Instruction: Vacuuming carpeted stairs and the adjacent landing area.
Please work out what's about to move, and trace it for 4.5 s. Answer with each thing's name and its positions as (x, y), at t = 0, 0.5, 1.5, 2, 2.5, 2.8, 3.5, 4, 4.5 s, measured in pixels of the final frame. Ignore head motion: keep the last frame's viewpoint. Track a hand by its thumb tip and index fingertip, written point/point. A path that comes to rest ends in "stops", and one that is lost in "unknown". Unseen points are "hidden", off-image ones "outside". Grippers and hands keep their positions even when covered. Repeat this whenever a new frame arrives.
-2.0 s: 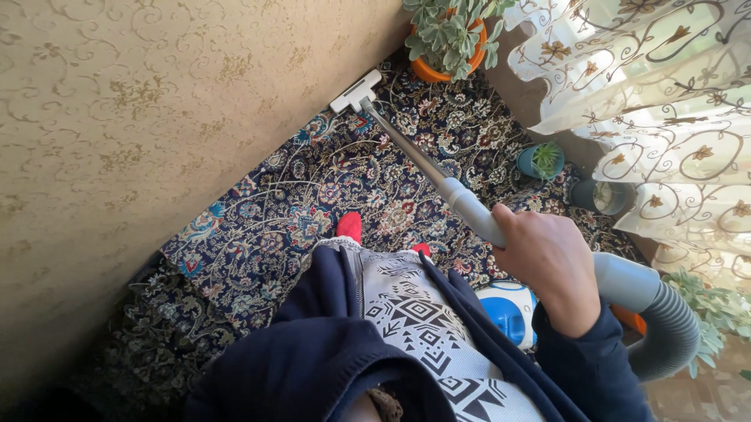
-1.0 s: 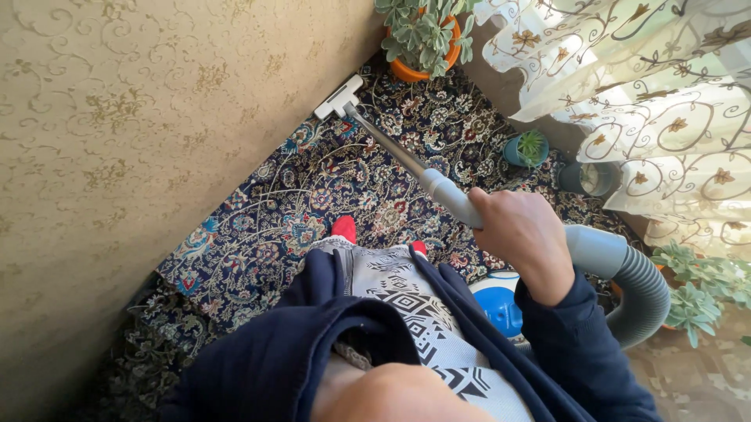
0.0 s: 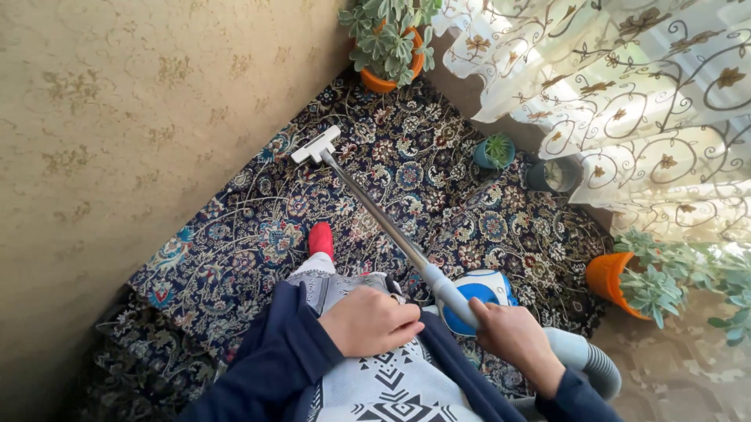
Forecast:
vacuum wand with white floor head and grey hose: (411, 253) (403, 195) (403, 147) (417, 188) (403, 185) (398, 187) (393, 196) (390, 194) (377, 199)
left hand: (419, 325)/(399, 324) (415, 322)/(403, 317) (424, 178)/(443, 186) (451, 206)/(452, 213) (443, 204)/(442, 210) (442, 206)/(441, 214) (434, 211)/(438, 220) (432, 200)/(436, 207) (415, 204)/(422, 212)
right hand: (482, 328)/(479, 311) (475, 244)/(468, 227) (477, 190)/(463, 172) (501, 244)/(493, 225) (483, 240)/(477, 221) (484, 242)/(473, 221) (483, 246)/(465, 224) (478, 239)/(466, 213) (457, 239)/(450, 222)

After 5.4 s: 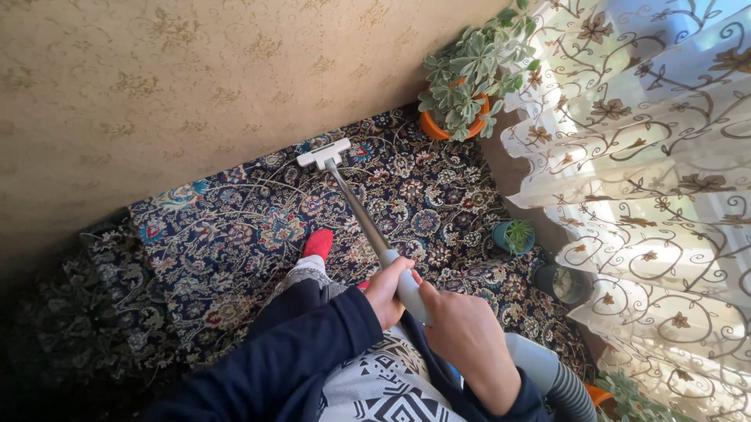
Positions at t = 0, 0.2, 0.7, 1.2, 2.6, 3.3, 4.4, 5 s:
vacuum wand with white floor head and grey hose: (377, 240) (370, 239) (439, 238) (561, 268) (610, 270) (603, 209) (550, 235) (550, 233)
left hand: (408, 260)/(410, 268) (404, 257)/(405, 266) (471, 271)/(467, 273) (573, 306)/(568, 310) (611, 303)/(607, 305) (595, 248)/(591, 254) (544, 292)/(535, 296) (547, 285)/(525, 283)
right hand: (429, 320)/(430, 296) (427, 315)/(426, 292) (503, 334)/(498, 306) (612, 372)/(615, 346) (655, 354)/(657, 342) (660, 287)/(651, 258) (579, 320)/(593, 312) (562, 297)/(559, 300)

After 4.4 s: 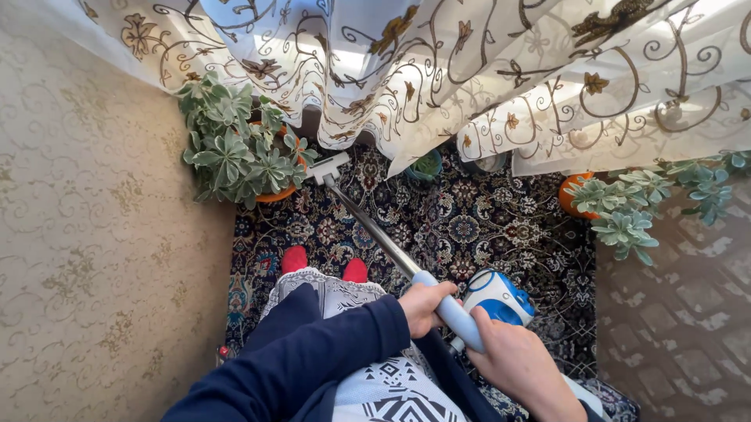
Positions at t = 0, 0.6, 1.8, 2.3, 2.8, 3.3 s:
vacuum wand with white floor head and grey hose: (402, 260) (400, 265) (344, 257) (344, 249) (323, 237) (325, 243)
sheer embroidered curtain: (440, 70) (440, 70) (386, 28) (383, 36) (357, 48) (357, 39)
left hand: (454, 286)/(454, 289) (447, 287)/(437, 292) (213, 78)/(218, 70) (186, 95)/(180, 82) (144, 104)/(144, 86) (141, 98)/(136, 70)
right hand: (475, 348)/(478, 323) (446, 349)/(452, 335) (367, 357)/(388, 329) (369, 344)/(386, 318) (346, 315)/(369, 305) (351, 335)/(372, 313)

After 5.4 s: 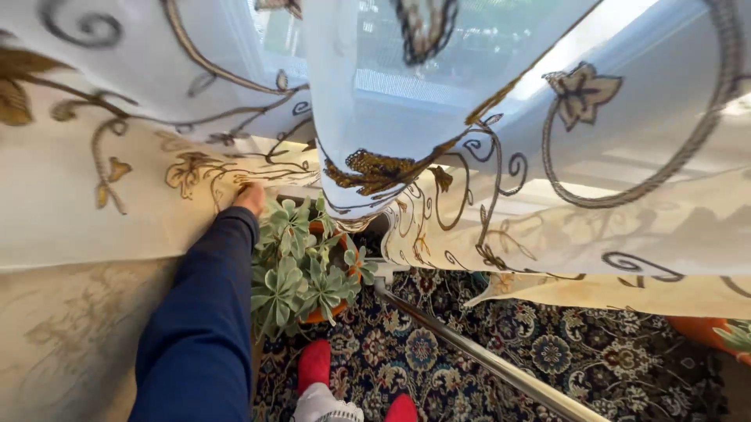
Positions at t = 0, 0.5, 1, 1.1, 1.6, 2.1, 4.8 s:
vacuum wand with white floor head and grey hose: hidden hidden (586, 403) outside outside outside hidden
sheer embroidered curtain: (399, 135) (376, 125) (509, 121) stops
left hand: (261, 184)/(260, 192) (249, 197)/(245, 199) (334, 350)/(317, 318) (363, 404)/(342, 377) outside outside unknown

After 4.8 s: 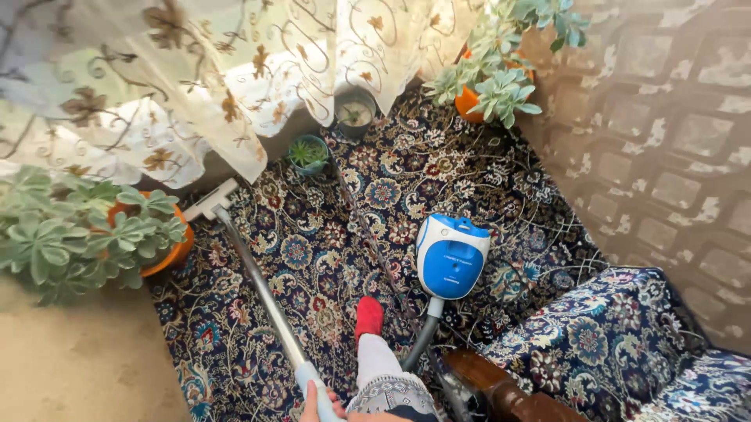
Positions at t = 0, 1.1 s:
right hand: (347, 415)/(350, 403) outside

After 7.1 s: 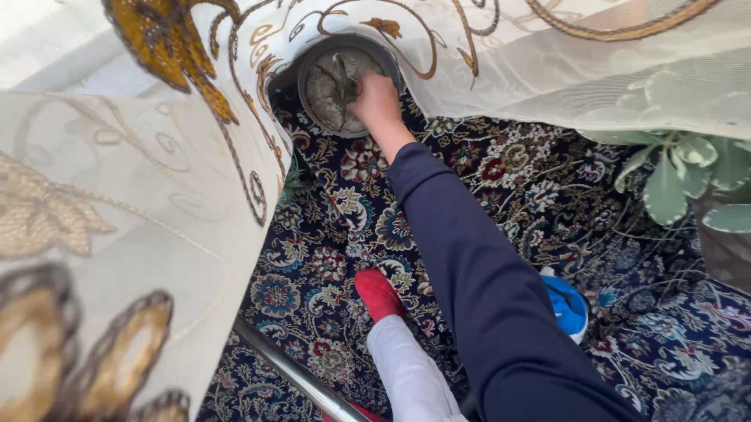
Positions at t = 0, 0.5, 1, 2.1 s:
small dark grey plant pot: (341, 89) (440, 77) stops
right hand: (352, 109)/(362, 97) (448, 265)/(438, 269) outside outside

